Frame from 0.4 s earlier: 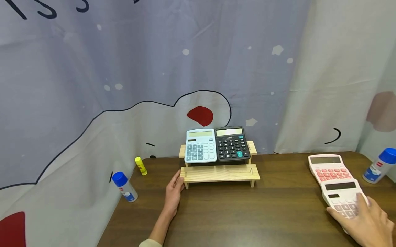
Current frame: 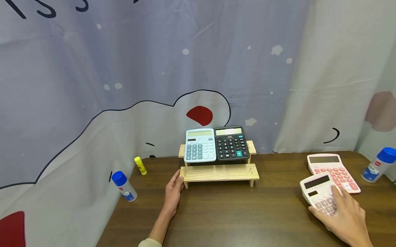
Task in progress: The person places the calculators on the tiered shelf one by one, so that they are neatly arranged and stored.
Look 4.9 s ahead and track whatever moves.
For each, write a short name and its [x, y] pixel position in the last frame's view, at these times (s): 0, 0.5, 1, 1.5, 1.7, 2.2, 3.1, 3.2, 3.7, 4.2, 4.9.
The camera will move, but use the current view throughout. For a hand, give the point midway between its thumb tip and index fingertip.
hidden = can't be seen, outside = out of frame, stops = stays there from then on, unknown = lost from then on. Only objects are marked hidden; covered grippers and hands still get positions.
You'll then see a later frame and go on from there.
pale pink calculator with mauve and white keys: [327, 199] [297, 195] [273, 196] [251, 197] [238, 196] [217, 192] [212, 182] stops
right hand: [318, 194] [287, 193] [264, 195] [243, 195] [231, 196] [211, 192] [205, 182] [205, 180] [207, 179] [213, 187] [213, 186]

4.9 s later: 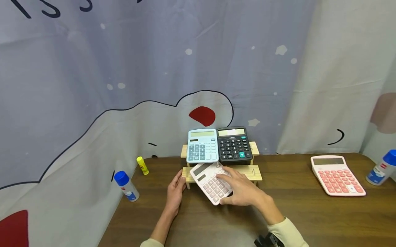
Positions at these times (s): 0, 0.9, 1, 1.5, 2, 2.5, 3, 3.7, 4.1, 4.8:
pale pink calculator with mauve and white keys: [212, 181] [209, 179] [209, 179] [211, 179] [208, 178] [208, 177] [207, 176] [207, 176] [205, 175] [203, 173]
right hand: [215, 187] [210, 186] [210, 185] [219, 182] [217, 182] [215, 180] [218, 180] [218, 180] [217, 179] [214, 179]

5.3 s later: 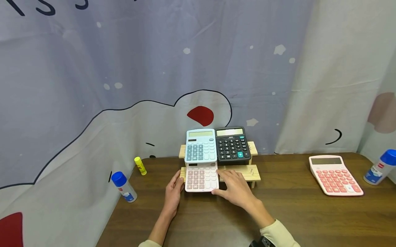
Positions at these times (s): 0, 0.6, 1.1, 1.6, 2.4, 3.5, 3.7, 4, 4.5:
pink calculator with coral keys: [335, 175] [335, 175] [335, 175] [335, 175] [335, 175] [333, 175] [332, 175] [328, 175] [320, 174]
right hand: [212, 179] [212, 179] [215, 181] [240, 175] [286, 171] [331, 182] [329, 182] [324, 180] [316, 177]

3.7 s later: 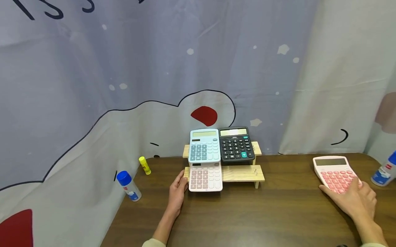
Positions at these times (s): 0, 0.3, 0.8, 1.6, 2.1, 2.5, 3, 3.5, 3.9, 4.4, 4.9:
pink calculator with coral keys: [338, 176] [333, 176] [325, 175] [295, 179] [275, 187] [265, 190] [255, 184] [248, 183] [251, 181] stops
right hand: [335, 183] [330, 181] [322, 178] [294, 183] [275, 191] [265, 193] [254, 187] [248, 188] [250, 188] [252, 188] [254, 194]

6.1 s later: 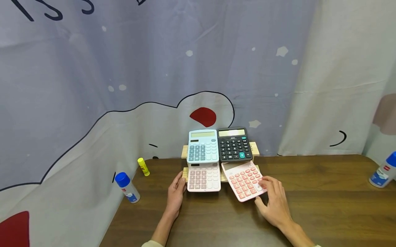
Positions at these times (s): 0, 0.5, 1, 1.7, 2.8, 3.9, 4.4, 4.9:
pink calculator with coral keys: [244, 178] [242, 177] [240, 175] [238, 174] stops

